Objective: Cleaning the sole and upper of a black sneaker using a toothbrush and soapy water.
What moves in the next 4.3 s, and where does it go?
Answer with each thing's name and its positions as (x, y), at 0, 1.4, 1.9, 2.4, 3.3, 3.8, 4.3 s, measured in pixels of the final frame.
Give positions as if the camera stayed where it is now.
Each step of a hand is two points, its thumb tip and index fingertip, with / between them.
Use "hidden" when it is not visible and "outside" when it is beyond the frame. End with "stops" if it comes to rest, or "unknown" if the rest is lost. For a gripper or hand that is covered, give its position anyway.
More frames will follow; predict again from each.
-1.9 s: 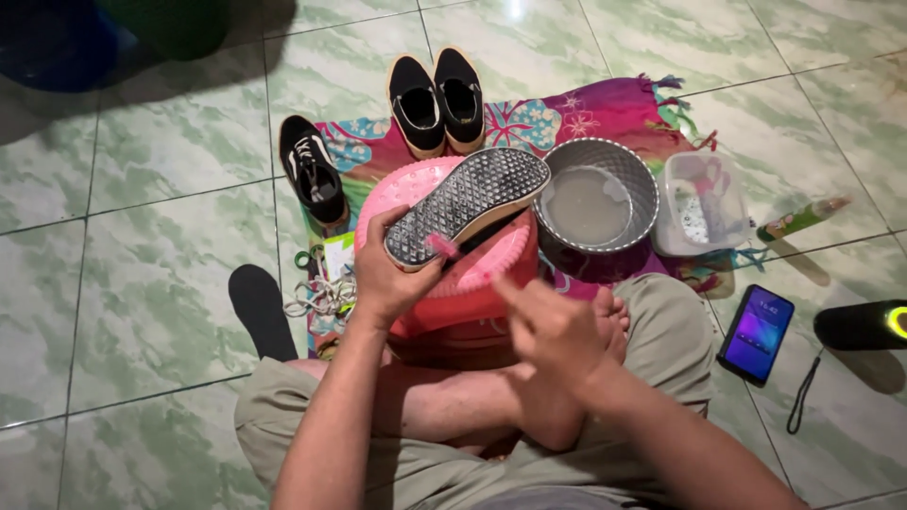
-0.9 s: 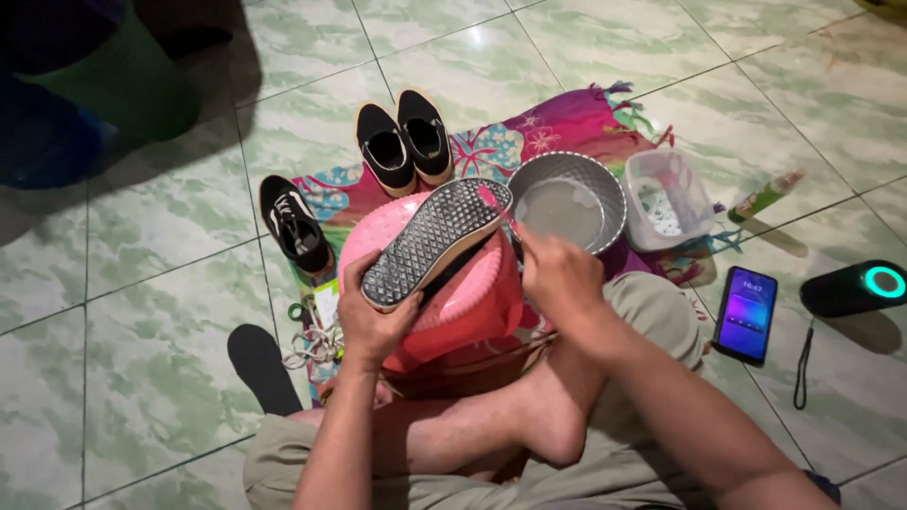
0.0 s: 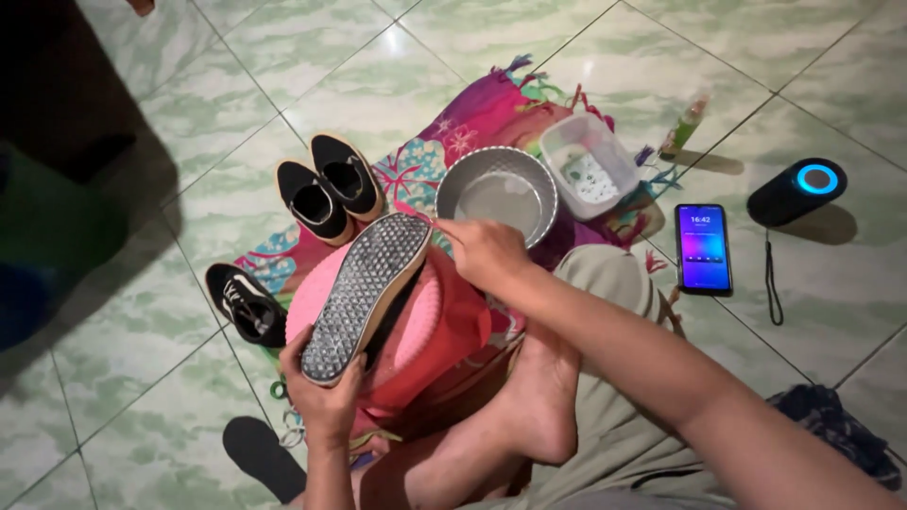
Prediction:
black sneaker with white stripe and gum sole, unlaced: (366, 297) (346, 288) (365, 295) (344, 297) (368, 290) (357, 285) (348, 263)
pink toothbrush: (422, 217) (559, 218) (509, 205) (513, 221) (502, 224) (500, 219) (491, 196)
left hand: (358, 361)/(307, 331) (321, 357)/(335, 328) (345, 384)/(332, 351) (301, 320)/(293, 317) (353, 313)/(346, 309) (283, 263)/(328, 265) (274, 288)/(335, 249)
right hand: (452, 235)/(437, 223) (587, 252)/(590, 241) (523, 216)/(521, 212) (530, 225)/(528, 227) (514, 230)/(511, 232) (521, 228)/(517, 225) (516, 217)/(509, 200)

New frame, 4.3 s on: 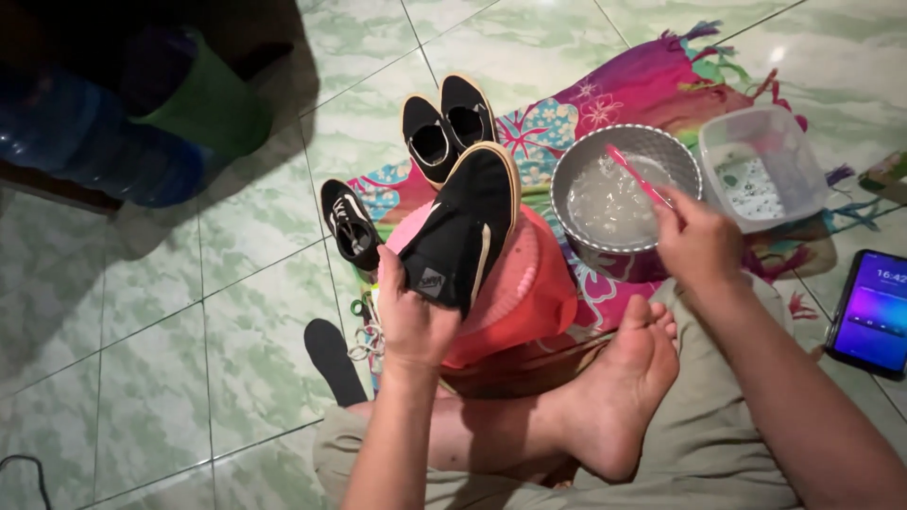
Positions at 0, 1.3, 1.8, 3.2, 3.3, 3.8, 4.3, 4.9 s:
black sneaker with white stripe and gum sole, unlaced: (462, 231) (469, 238) (475, 238) (496, 266) (493, 258) (498, 276) (474, 259) (455, 247)
pink toothbrush: (641, 178) (475, 249) (472, 262) (504, 238) (510, 232) (459, 264) (505, 202) (461, 284)
left hand: (387, 240)/(452, 214) (362, 266)/(437, 235) (353, 279)/(447, 226) (420, 240)/(482, 246) (421, 241)/(478, 248) (418, 241)/(479, 250) (389, 247)/(451, 245) (378, 241)/(426, 235)
right hand: (665, 211)/(663, 189) (518, 278)/(498, 260) (528, 287)/(507, 275) (537, 194)/(538, 223) (536, 189)/(528, 202) (483, 221)/(474, 230) (556, 162)/(538, 175) (536, 266)/(487, 264)

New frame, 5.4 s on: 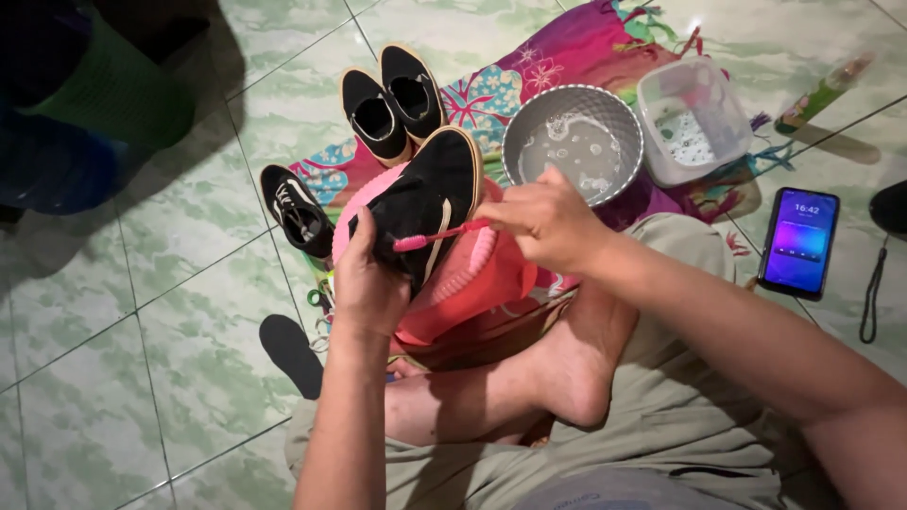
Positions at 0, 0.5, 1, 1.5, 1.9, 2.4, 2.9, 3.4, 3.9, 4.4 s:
black sneaker with white stripe and gum sole, unlaced: (422, 210) (432, 228) (427, 235) (416, 232) (420, 225) (421, 211) (422, 216) (407, 228) (404, 231) (408, 222)
pink toothbrush: (442, 234) (448, 187) (439, 195) (595, 147) (584, 182) (582, 170) (579, 148) (451, 214) (445, 268) (440, 256)
left hand: (354, 209)/(398, 198) (363, 201)/(418, 198) (360, 198)/(419, 199) (330, 185)/(391, 190) (311, 190)/(404, 183) (285, 233)/(394, 192) (303, 215)/(408, 190) (284, 226)/(375, 198) (292, 224)/(377, 202) (284, 221)/(387, 190)
right hand: (493, 217)/(466, 209) (484, 143)/(469, 155) (479, 158)/(467, 168) (629, 164)/(622, 151) (607, 193)/(603, 197) (610, 193)/(602, 178) (605, 189)/(598, 166) (500, 237)/(479, 226) (515, 272)/(479, 259) (514, 254)/(475, 248)

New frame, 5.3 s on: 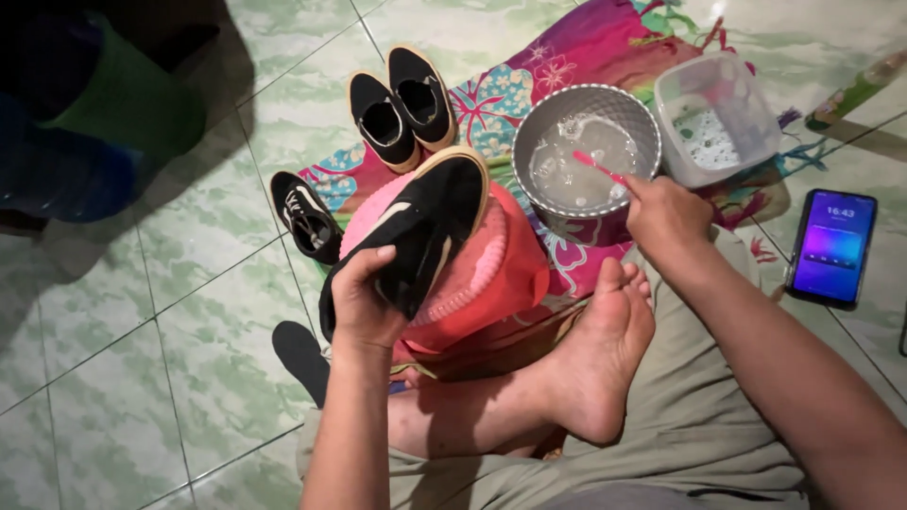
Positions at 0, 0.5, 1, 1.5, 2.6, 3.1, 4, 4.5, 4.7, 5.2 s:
black sneaker with white stripe and gum sole, unlaced: (414, 238) (417, 240) (425, 247) (410, 257) (398, 290) (400, 297) (390, 287) (408, 262) (412, 265) (412, 268)
pink toothbrush: (604, 169) (483, 207) (487, 171) (453, 232) (456, 245) (448, 266) (503, 210) (452, 233) (444, 247) (480, 212)
left hand: (395, 243)/(402, 221) (384, 243)/(398, 216) (421, 267)/(421, 256) (442, 303)/(457, 293) (450, 303)/(431, 271) (440, 299)/(426, 258) (428, 324)/(429, 314) (393, 309)/(391, 281) (396, 304)/(391, 265) (385, 287)/(388, 261)
right hand: (634, 194)/(626, 181) (541, 241)/(507, 216) (551, 214)/(512, 179) (518, 271)/(480, 244) (528, 222)/(491, 227) (513, 225)/(477, 236) (559, 211)/(538, 201) (508, 255)/(483, 239) (504, 265)/(472, 248) (531, 240)/(503, 213)

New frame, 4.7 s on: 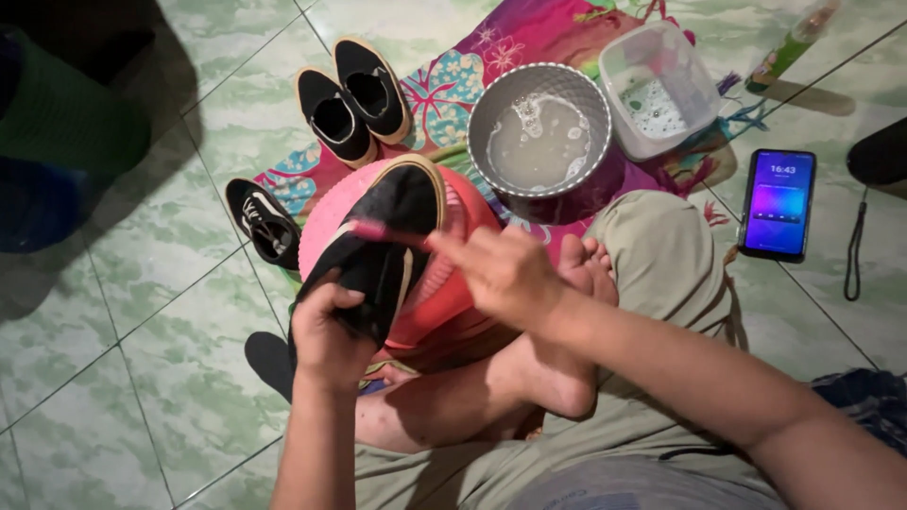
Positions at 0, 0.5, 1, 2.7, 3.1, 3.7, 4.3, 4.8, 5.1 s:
black sneaker with white stripe and gum sole, unlaced: (371, 258) (371, 261) (374, 258) (361, 239) (379, 227) (356, 239) (360, 232) (310, 233) (309, 225)
pink toothbrush: (400, 237) (435, 198) (556, 129) (556, 126) (565, 118) (551, 152) (475, 147) (458, 229) (411, 278)
left hand: (357, 299)/(348, 260) (341, 283)/(343, 256) (297, 209)/(307, 257) (602, 265)/(594, 230) (352, 304)/(305, 272) (273, 267)/(239, 266) (263, 261)/(283, 235) (256, 257)/(270, 209) (262, 251)/(273, 210)
right hand: (462, 249)/(428, 235) (489, 222)/(457, 197) (580, 163)/(574, 142) (580, 144)/(579, 139) (590, 143)/(582, 130) (576, 169)/(562, 157) (484, 205)/(479, 192) (495, 257)/(485, 241) (455, 280)/(444, 276)

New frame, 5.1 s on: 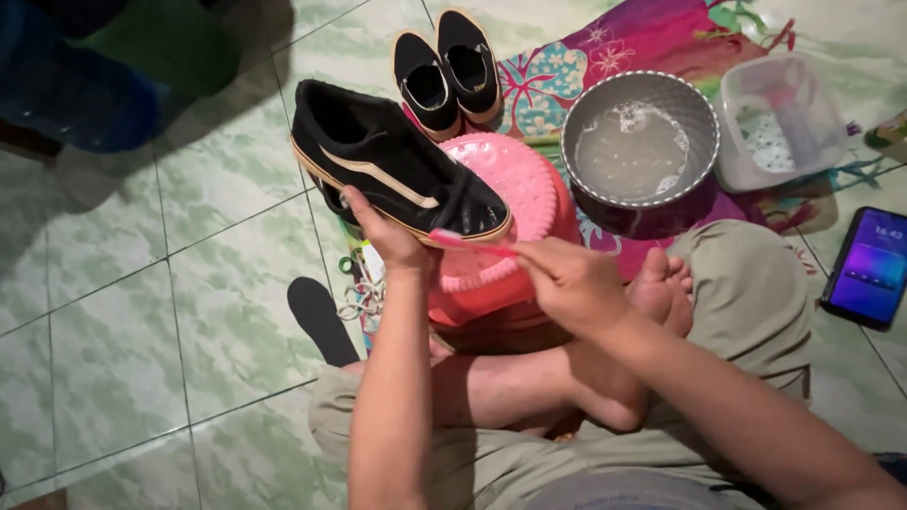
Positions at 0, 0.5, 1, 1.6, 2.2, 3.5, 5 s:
black sneaker with white stripe and gum sole, unlaced: (397, 170) (405, 174) (403, 172) (404, 168) (403, 169) (411, 170) (412, 216)
pink toothbrush: (479, 245) (486, 235) (510, 209) (530, 191) (479, 211) (460, 158) (425, 248)
left hand: (344, 186)/(359, 149) (362, 191)/(378, 153) (359, 193)/(373, 151) (355, 187)/(379, 149) (355, 186)/(380, 150) (359, 192)/(391, 157) (365, 195)/(410, 180)
right hand: (522, 256)/(512, 250) (535, 239)/(526, 235) (553, 216)/(543, 211) (560, 169)/(556, 167) (505, 185)/(506, 178) (511, 136)/(505, 155) (497, 202)/(459, 220)

